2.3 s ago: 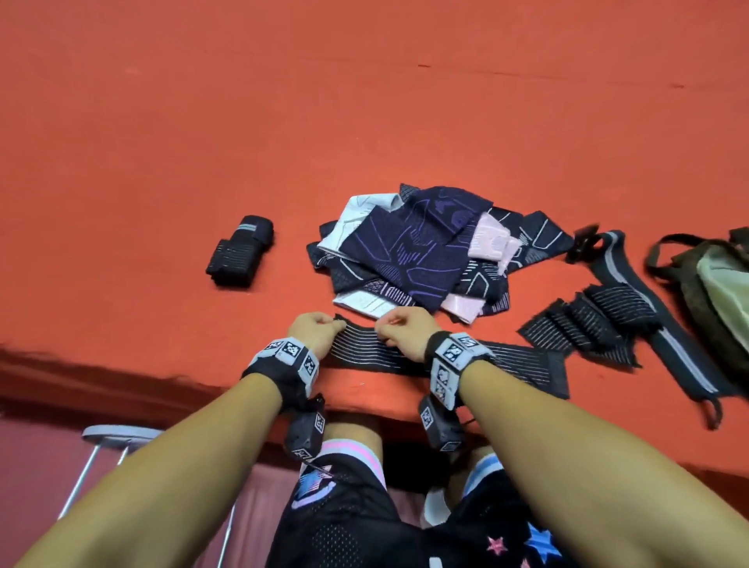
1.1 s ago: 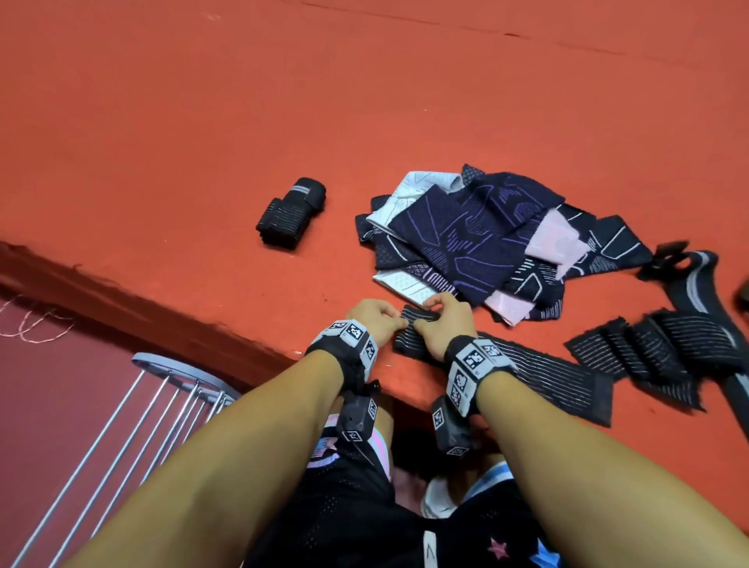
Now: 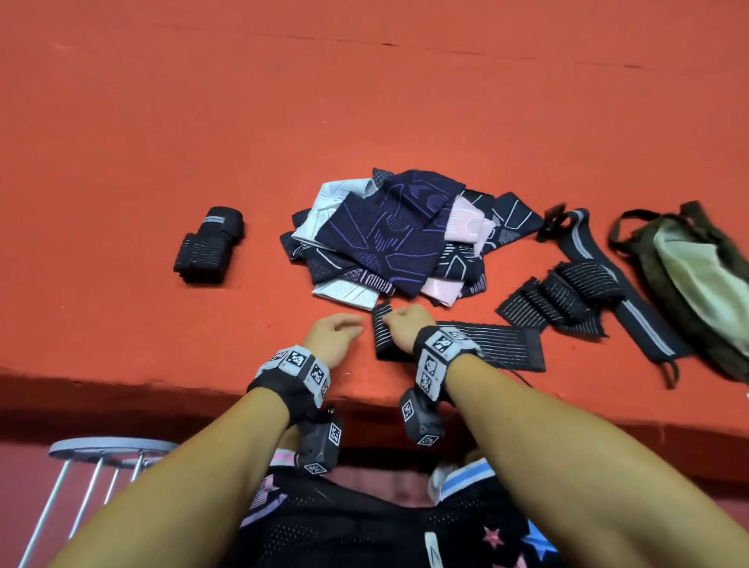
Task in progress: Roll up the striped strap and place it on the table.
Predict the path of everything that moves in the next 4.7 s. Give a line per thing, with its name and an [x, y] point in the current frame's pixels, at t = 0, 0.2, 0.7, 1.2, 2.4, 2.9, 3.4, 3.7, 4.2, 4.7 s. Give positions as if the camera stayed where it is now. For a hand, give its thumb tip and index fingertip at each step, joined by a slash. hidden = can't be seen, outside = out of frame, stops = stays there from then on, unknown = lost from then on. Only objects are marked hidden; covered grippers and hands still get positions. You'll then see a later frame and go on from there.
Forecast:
black pinstriped elastic strap: [451, 342] [431, 338] [391, 339] [397, 343] [422, 342] [410, 339] [433, 341] [437, 342] [437, 341] [431, 341]
left hand: [360, 331]/[368, 320] [358, 320]/[365, 321] [360, 323]/[356, 322] [367, 321]/[358, 320] [405, 330]/[397, 326] [394, 320]/[388, 308] [405, 332]/[411, 324] [420, 339]/[406, 321] [421, 341]/[407, 322] [410, 335]/[405, 323]
right hand: [383, 317]/[382, 331] [383, 319]/[382, 329] [377, 327]/[384, 325] [384, 335]/[387, 338] [414, 336]/[426, 321] [405, 331]/[405, 335] [428, 327]/[433, 340] [433, 332]/[456, 318] [446, 335]/[469, 340] [432, 323]/[434, 331]

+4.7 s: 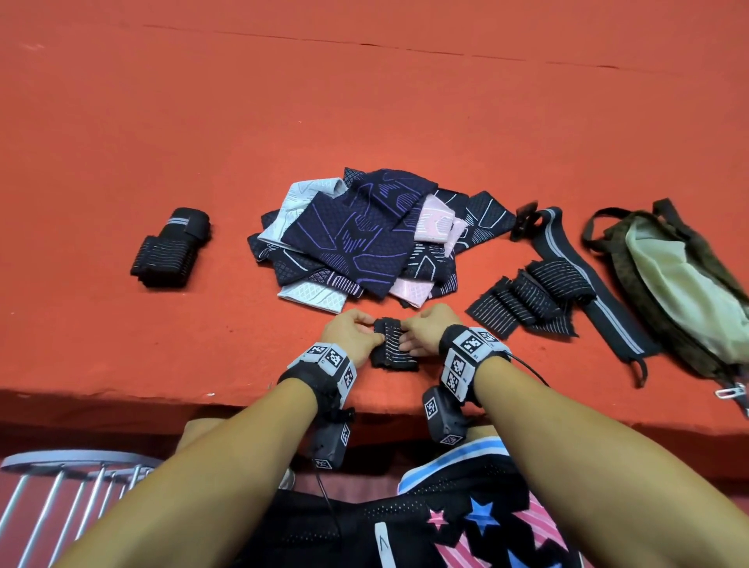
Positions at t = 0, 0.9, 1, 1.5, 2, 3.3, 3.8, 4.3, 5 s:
black pinstriped elastic strap: [394, 343] [279, 287] [237, 275] [161, 242] [167, 246] hidden [156, 245] stops
black pinstriped elastic strap: [506, 305] [506, 305] [506, 305] hidden hidden [510, 300] [481, 286] [428, 276] [387, 325]
left hand: [378, 338]/[374, 326] [261, 272]/[252, 271] [217, 260]/[206, 260] [138, 241]/[125, 236] [139, 240]/[125, 242] [501, 306]/[485, 285] [456, 266]/[463, 265] [387, 243]/[397, 254] [282, 306]/[281, 302]
right hand: [400, 324]/[402, 333] [283, 284]/[302, 265] [243, 274]/[253, 260] [171, 231]/[168, 229] [171, 243]/[174, 235] [521, 308]/[523, 295] [505, 291]/[516, 278] [415, 306]/[423, 267] [436, 328]/[443, 302]

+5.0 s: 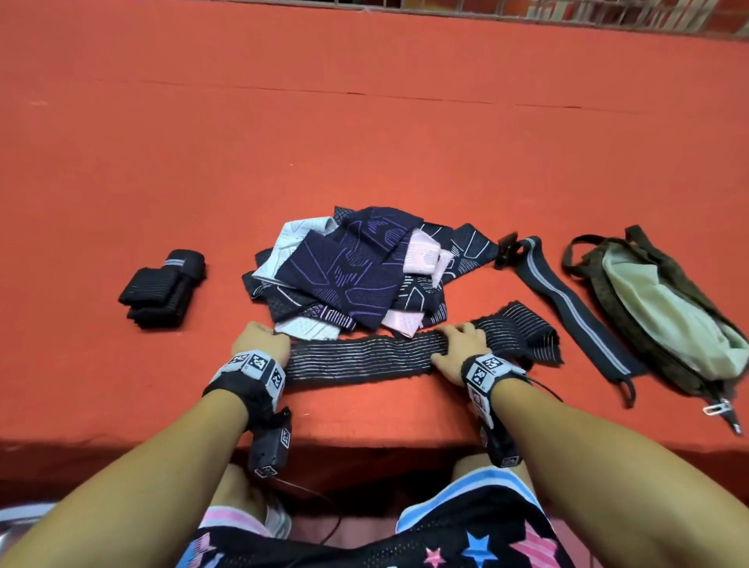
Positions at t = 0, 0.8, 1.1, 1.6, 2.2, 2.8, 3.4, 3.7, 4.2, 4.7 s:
black pinstriped elastic strap: [380, 356] [377, 354] [365, 352] [392, 364] [373, 379] [403, 382] [408, 379] [407, 378] [342, 390] [350, 380]
left hand: [276, 342]/[276, 338] [447, 348]/[439, 332] [437, 341]/[445, 328] [305, 361]/[280, 347] [297, 362]/[294, 366] [283, 362]/[296, 365] [322, 373]/[313, 375] [320, 372]/[314, 381] [317, 361]/[318, 365] [328, 364]/[324, 366]
right hand: [428, 357]/[434, 331] [477, 345]/[465, 337] [450, 315]/[456, 331] [462, 347]/[473, 346] [462, 362]/[477, 329] [298, 358]/[305, 382] [335, 370]/[337, 359] [339, 372]/[341, 364] [310, 349]/[315, 367] [350, 362]/[355, 363]

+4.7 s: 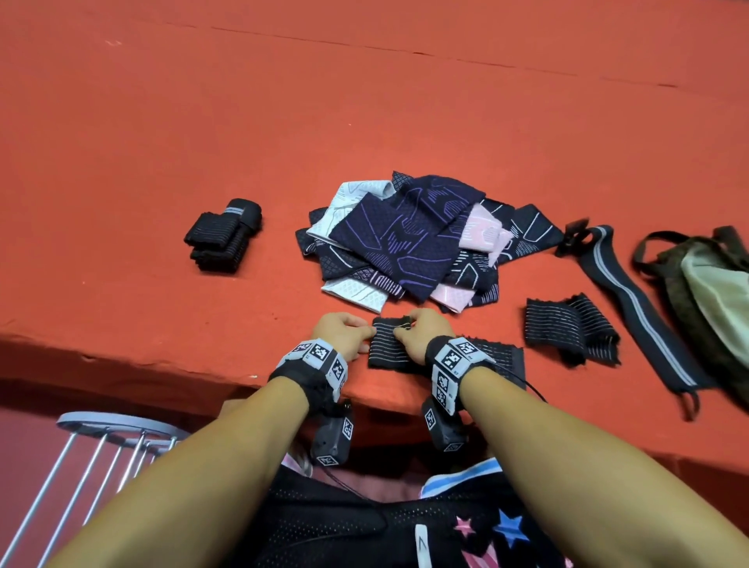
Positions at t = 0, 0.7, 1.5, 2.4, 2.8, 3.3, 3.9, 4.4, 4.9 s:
black pinstriped elastic strap: [398, 345] [379, 339] [409, 346] [399, 350] [424, 355] [431, 353] [416, 350] [367, 298] [202, 199]
left hand: [373, 328]/[369, 329] [365, 325]/[365, 319] [400, 337]/[387, 331] [393, 324]/[388, 319] [414, 348]/[415, 338] [435, 356]/[422, 326] [403, 340]/[395, 322] [363, 296]/[348, 288] [197, 209]/[185, 195]
right hand: [394, 329]/[399, 332] [383, 329]/[387, 340] [412, 332]/[422, 336] [397, 300]/[396, 329] [427, 336]/[436, 337] [433, 349]/[450, 360] [424, 346]/[442, 341] [387, 295]/[389, 288] [228, 206]/[226, 199]

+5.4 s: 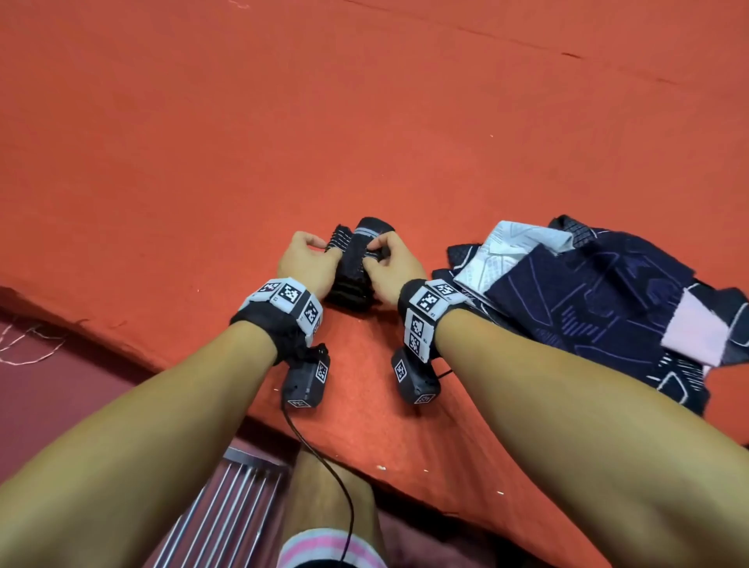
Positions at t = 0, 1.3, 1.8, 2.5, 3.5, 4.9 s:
black pinstriped elastic strap: outside outside outside [688, 467] [683, 462] [647, 469]
left hand: [333, 250]/[325, 242] outside outside [682, 427]/[623, 449] [582, 418]/[598, 431] [527, 434]/[509, 428]
right hand: [367, 257]/[368, 249] outside outside [729, 439]/[712, 431] outside/[739, 436] outside

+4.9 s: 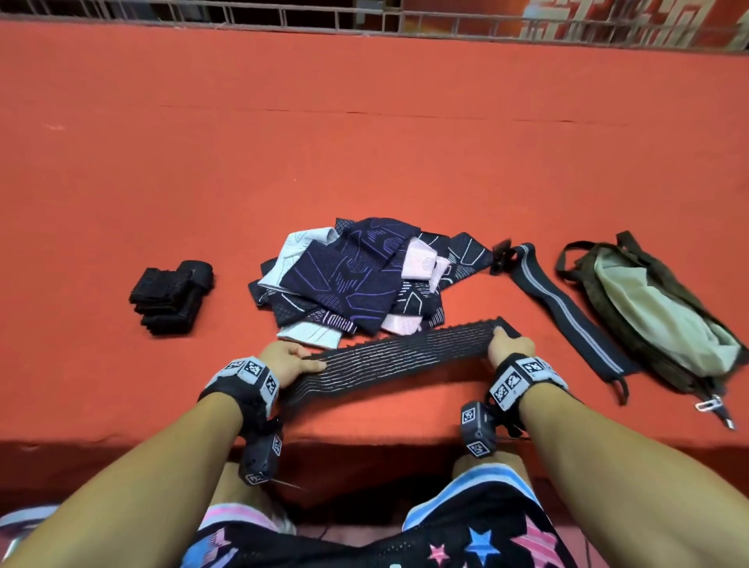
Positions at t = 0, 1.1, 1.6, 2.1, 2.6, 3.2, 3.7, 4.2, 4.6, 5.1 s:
black pinstriped elastic strap: [398, 355] [423, 370] [417, 369] [413, 368] [386, 364] [358, 366] [351, 372] stops
left hand: [326, 368]/[308, 367] [321, 338]/[324, 350] [330, 362]/[323, 356] [323, 364]/[325, 365] [323, 351]/[325, 353] [326, 362]/[323, 360] [335, 357]/[332, 353] [336, 355]/[332, 357] [343, 363]/[335, 364] [344, 344]/[339, 350]
right hand: [494, 327]/[498, 344] [321, 338]/[332, 364] [347, 366]/[343, 362] [319, 372]/[351, 373] [341, 342]/[333, 355] [347, 366]/[359, 351] [331, 340]/[351, 372] [357, 348]/[346, 356] [360, 366]/[370, 352] [349, 344]/[348, 368]

